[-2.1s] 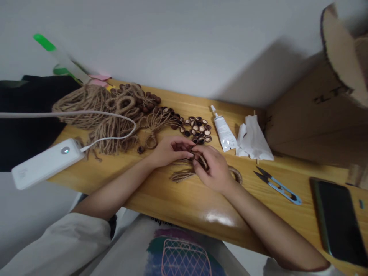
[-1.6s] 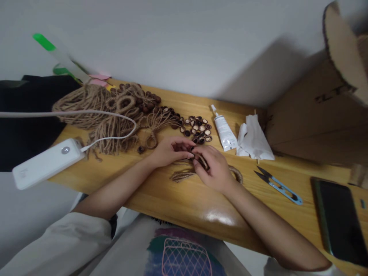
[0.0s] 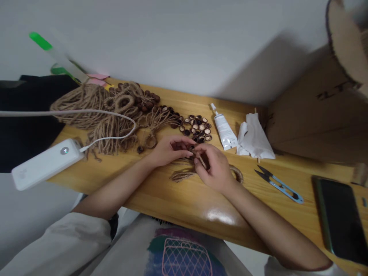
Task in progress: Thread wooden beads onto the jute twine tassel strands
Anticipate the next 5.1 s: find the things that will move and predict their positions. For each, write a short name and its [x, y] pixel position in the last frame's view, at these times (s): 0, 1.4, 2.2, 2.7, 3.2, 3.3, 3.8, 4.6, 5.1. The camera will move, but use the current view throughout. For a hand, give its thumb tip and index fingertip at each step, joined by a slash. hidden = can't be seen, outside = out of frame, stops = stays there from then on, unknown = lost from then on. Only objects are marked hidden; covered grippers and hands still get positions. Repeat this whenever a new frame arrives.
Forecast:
jute twine tassel: [191, 170] [191, 171] [192, 171] [198, 167] stops
dark wooden bead: [192, 148] [191, 148] [194, 145] [210, 135] [212, 141] [212, 140] [210, 140] [213, 143] [214, 147]
left hand: [196, 157]/[196, 146] [194, 157]/[194, 146] [195, 153]/[196, 142] [210, 142]/[213, 131] [212, 145]/[216, 137] [212, 144]/[216, 137] [210, 140]/[214, 137] [213, 145]/[215, 140] [214, 147]/[217, 143]
right hand: [198, 160]/[195, 152] [197, 160]/[189, 154] [197, 159]/[198, 144] [221, 138]/[222, 134] [223, 144]/[223, 142] [223, 145]/[223, 143] [220, 146]/[222, 148] [221, 144]/[219, 155] [219, 146]/[218, 156]

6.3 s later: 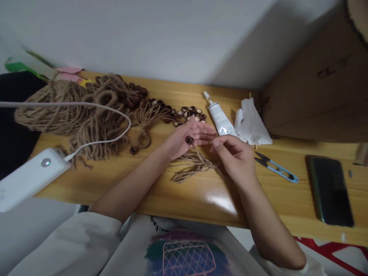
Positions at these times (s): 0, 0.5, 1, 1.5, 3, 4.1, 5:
dark wooden bead: [189, 140] [193, 142] [194, 143] [213, 137] [208, 137] stops
left hand: [194, 109]/[213, 129] [183, 106]/[212, 120] [191, 110]/[213, 127] [207, 134]/[213, 133] [208, 137]/[210, 133] stops
right hand: [213, 142]/[212, 147] [201, 149]/[202, 142] [206, 150]/[207, 141] [221, 144]/[221, 137] [218, 144]/[214, 140] [215, 148]/[205, 143] [221, 141]/[219, 146]

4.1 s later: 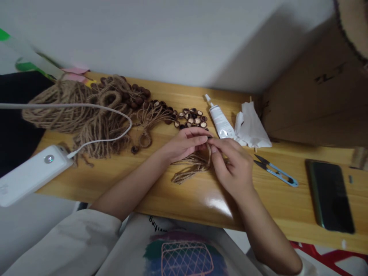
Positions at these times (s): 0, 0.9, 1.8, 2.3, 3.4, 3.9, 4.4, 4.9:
left hand: [208, 140]/[210, 136] [208, 139]/[210, 136] [206, 140]/[209, 135] [207, 140]/[209, 136] [207, 140]/[207, 136] [208, 142]/[210, 136] [212, 146]/[214, 141] [211, 145]/[214, 142]
right hand: [215, 149]/[205, 144] [220, 142]/[218, 147] [218, 152]/[204, 144] [216, 152]/[204, 144] [215, 152]/[205, 143] [216, 154]/[206, 146] [216, 145]/[211, 141] [219, 145]/[212, 141]

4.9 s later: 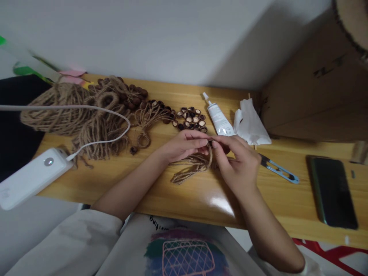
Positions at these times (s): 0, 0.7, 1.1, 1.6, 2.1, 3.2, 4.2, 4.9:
right hand: [217, 143]/[210, 139] [222, 148]/[212, 146] [219, 150]/[207, 146] [217, 150]/[206, 145] [223, 145]/[219, 141] [215, 150]/[205, 145] stops

